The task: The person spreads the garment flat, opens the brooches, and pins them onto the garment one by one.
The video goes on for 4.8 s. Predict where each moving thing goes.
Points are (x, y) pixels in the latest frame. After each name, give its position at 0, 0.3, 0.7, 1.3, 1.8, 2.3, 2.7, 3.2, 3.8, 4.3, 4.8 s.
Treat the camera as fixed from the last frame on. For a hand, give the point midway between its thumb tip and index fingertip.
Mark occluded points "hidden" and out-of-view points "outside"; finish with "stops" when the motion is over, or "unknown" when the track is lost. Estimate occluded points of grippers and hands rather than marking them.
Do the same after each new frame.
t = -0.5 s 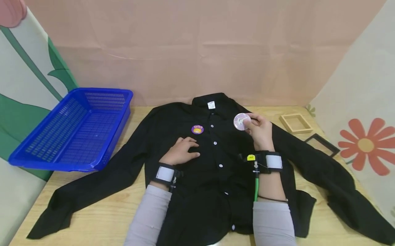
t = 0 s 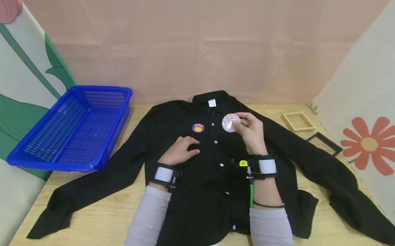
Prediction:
pale pink round brooch: (231, 123) (220, 127) (213, 132) (205, 133) (200, 137) (204, 131) (205, 132) (205, 133) (202, 133) stops
left hand: (209, 147) (211, 139) (212, 133) stops
right hand: (243, 119) (232, 122) (225, 126) (217, 130) (214, 134) (217, 129) (216, 130) (216, 130) (215, 132) stops

